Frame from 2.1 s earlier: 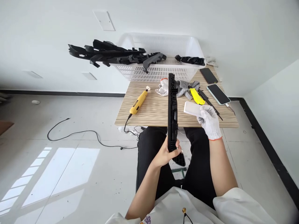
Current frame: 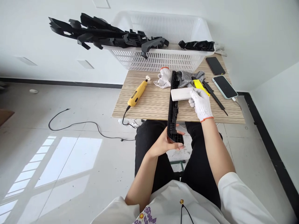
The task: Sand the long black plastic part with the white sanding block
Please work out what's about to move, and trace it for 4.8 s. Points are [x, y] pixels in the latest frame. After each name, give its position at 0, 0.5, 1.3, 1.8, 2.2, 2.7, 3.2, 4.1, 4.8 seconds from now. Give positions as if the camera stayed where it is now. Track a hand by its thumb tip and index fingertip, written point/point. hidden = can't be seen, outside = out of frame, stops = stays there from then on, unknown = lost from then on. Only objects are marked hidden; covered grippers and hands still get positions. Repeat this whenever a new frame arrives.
white sanding block: [182, 94] [181, 94] [176, 100] [181, 95] [177, 100] [184, 95] [180, 97] [177, 99] [177, 99]
left hand: [184, 145]/[178, 126] [184, 146]/[179, 126] [183, 145]/[178, 126] [184, 145]/[178, 127] [184, 145]/[179, 125] [185, 146]/[179, 125] [185, 145]/[179, 126] [179, 131]/[177, 131] [177, 129]/[175, 132]

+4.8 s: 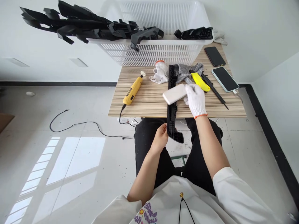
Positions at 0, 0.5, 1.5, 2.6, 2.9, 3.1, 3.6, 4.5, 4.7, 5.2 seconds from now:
white sanding block: [174, 94] [173, 95] [172, 97] [172, 97] [172, 97] [172, 97] [176, 95] [179, 96] [180, 99] [178, 107]
left hand: [176, 126]/[173, 129] [155, 116]/[158, 120] [183, 105]/[186, 106] [171, 105]/[176, 106] [167, 104]/[167, 109] [170, 111]/[170, 116] [182, 139]/[180, 128] [184, 134]/[181, 127] [187, 145]/[182, 128] [183, 140]/[182, 128]
right hand: [185, 85]/[184, 89] [184, 87]/[183, 87] [184, 103]/[185, 107] [196, 88]/[197, 93] unknown

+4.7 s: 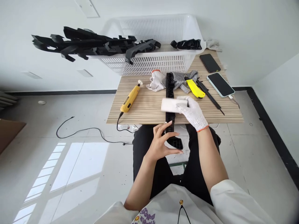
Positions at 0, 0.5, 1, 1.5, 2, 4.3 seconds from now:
long black plastic part: [170, 111] [168, 109] [165, 107] [165, 108] [165, 107] [168, 114]
white sanding block: [174, 106] [173, 113] [170, 113] [167, 114] [167, 115] [175, 109]
left hand: [183, 152]/[177, 134] [179, 147]/[177, 135] [171, 142]/[173, 137] [173, 142]/[171, 128] [178, 142]/[159, 122] [174, 140]/[167, 120]
right hand: [175, 106]/[176, 100] [178, 104]/[178, 101] [176, 103]/[176, 102] [174, 101]/[174, 101] [172, 104]/[170, 104] [179, 105]/[177, 100]

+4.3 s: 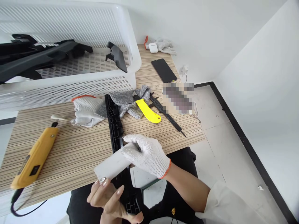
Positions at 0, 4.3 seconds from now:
long black plastic part: [119, 154] [123, 146]
left hand: [130, 196]/[114, 172] [196, 116]/[191, 100]

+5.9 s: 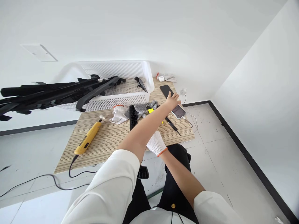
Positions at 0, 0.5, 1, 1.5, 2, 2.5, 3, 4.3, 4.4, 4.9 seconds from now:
long black plastic part: [135, 138] [135, 138] [135, 138] [135, 138] [134, 144] [128, 147] [119, 154] stops
white sanding block: hidden hidden [143, 140] [133, 147] [127, 142] [128, 139] [127, 145] stops
left hand: [175, 111]/[180, 105] [172, 107]/[178, 104] [169, 103]/[179, 98] [102, 161]/[117, 167] [137, 165]/[146, 163] [137, 163]/[143, 164] [128, 159]/[132, 167] unknown
right hand: [148, 137]/[145, 141] [146, 138]/[146, 143] [143, 135]/[142, 137] [142, 132]/[144, 132] [141, 127]/[144, 127] [140, 128]/[142, 127] [153, 119]/[157, 115] [154, 122]/[158, 115] [146, 136]/[144, 129] [144, 139]/[135, 131]

